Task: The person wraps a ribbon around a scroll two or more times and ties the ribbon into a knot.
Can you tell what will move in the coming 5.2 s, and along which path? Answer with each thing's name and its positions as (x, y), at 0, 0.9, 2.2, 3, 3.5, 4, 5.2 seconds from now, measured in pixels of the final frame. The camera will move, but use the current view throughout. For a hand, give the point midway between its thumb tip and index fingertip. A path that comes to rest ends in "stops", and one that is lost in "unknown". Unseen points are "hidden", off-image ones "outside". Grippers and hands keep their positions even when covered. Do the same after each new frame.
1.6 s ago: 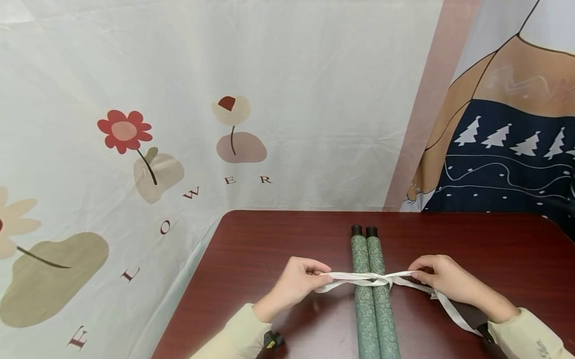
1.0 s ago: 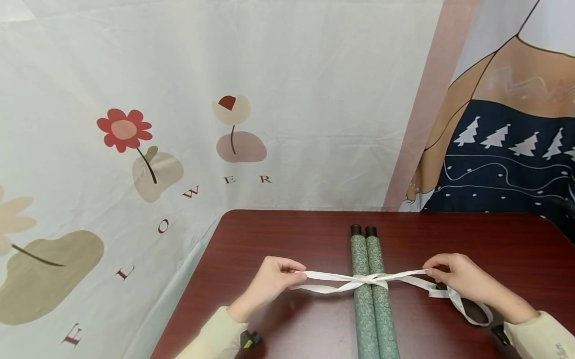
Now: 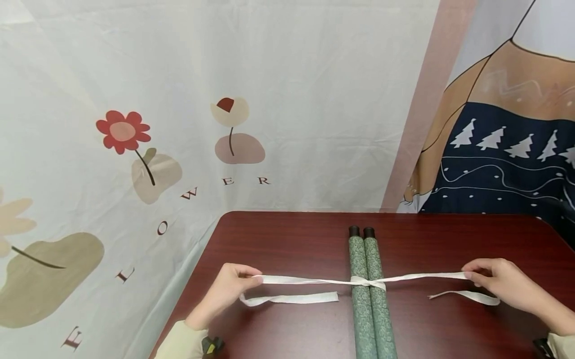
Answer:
left hand: (255, 279) (242, 281) (289, 268) (335, 288) (328, 297) (323, 273) (343, 261)
right hand: (456, 274) (492, 278) (476, 276) (430, 279) (437, 286) stops

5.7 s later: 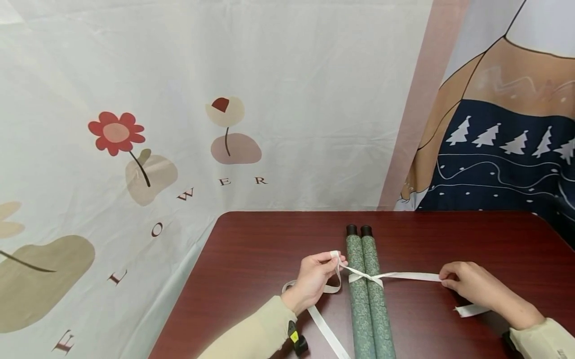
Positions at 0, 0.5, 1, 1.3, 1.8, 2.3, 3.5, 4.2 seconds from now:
left hand: (334, 257) (332, 257) (331, 254) (331, 253) (331, 251) (333, 250) (339, 254) (346, 254)
right hand: (435, 283) (441, 284) (464, 303) (468, 312) (457, 290) (421, 257) (341, 253) (354, 245)

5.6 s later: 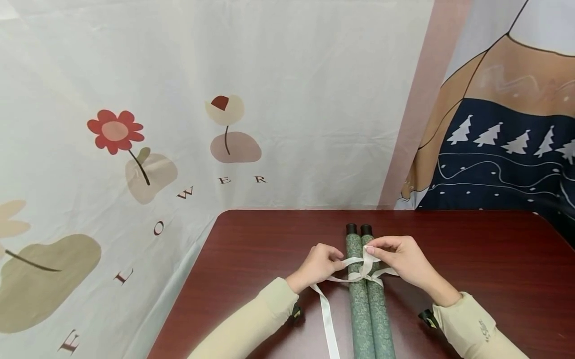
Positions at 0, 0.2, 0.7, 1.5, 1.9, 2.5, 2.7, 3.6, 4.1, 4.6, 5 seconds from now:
left hand: (336, 263) (335, 265) (333, 270) (356, 294) (384, 314) (403, 335) (400, 331) (364, 261) (358, 260) (353, 261) (349, 261)
right hand: (359, 251) (360, 250) (361, 248) (362, 246) (362, 246) (360, 246) (361, 246) (360, 252) (359, 293) (372, 301) (401, 300)

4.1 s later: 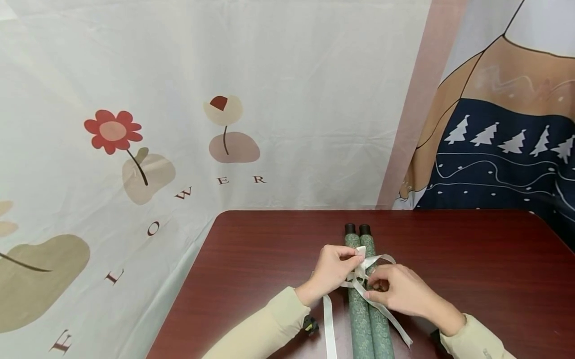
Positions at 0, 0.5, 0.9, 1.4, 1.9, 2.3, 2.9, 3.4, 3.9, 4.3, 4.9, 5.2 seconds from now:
left hand: (357, 259) (352, 260) (348, 260) (347, 260) (345, 260) (346, 260) (347, 264) (348, 267) (355, 285) (365, 304) (369, 322) (362, 330)
right hand: (358, 292) (372, 301) (400, 299) (425, 296) (445, 293) (450, 289) (370, 287) (379, 289) (378, 276) (372, 271) stops

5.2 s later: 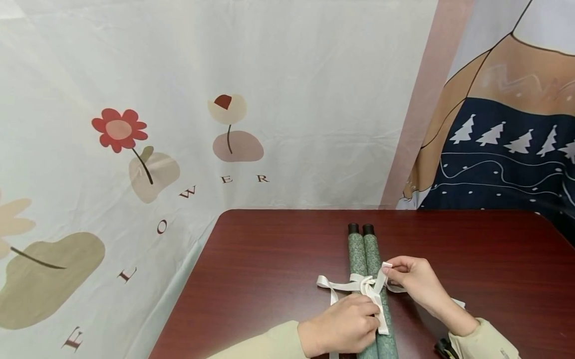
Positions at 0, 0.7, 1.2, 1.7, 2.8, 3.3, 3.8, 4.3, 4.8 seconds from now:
left hand: (365, 330) (354, 280) (355, 284) (356, 276) (358, 273) (362, 286) (358, 285) (359, 288) (361, 284)
right hand: (376, 270) (374, 269) (375, 270) (370, 280) (362, 281) (365, 280) (362, 282) stops

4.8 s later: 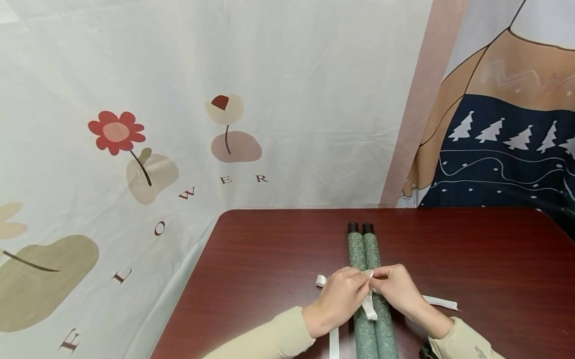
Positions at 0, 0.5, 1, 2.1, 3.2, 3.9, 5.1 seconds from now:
left hand: (361, 283) (357, 294) (359, 292) (356, 322) (330, 308) (325, 302) unknown
right hand: (359, 283) (364, 275) (351, 272) (353, 268) (379, 251) (403, 244) unknown

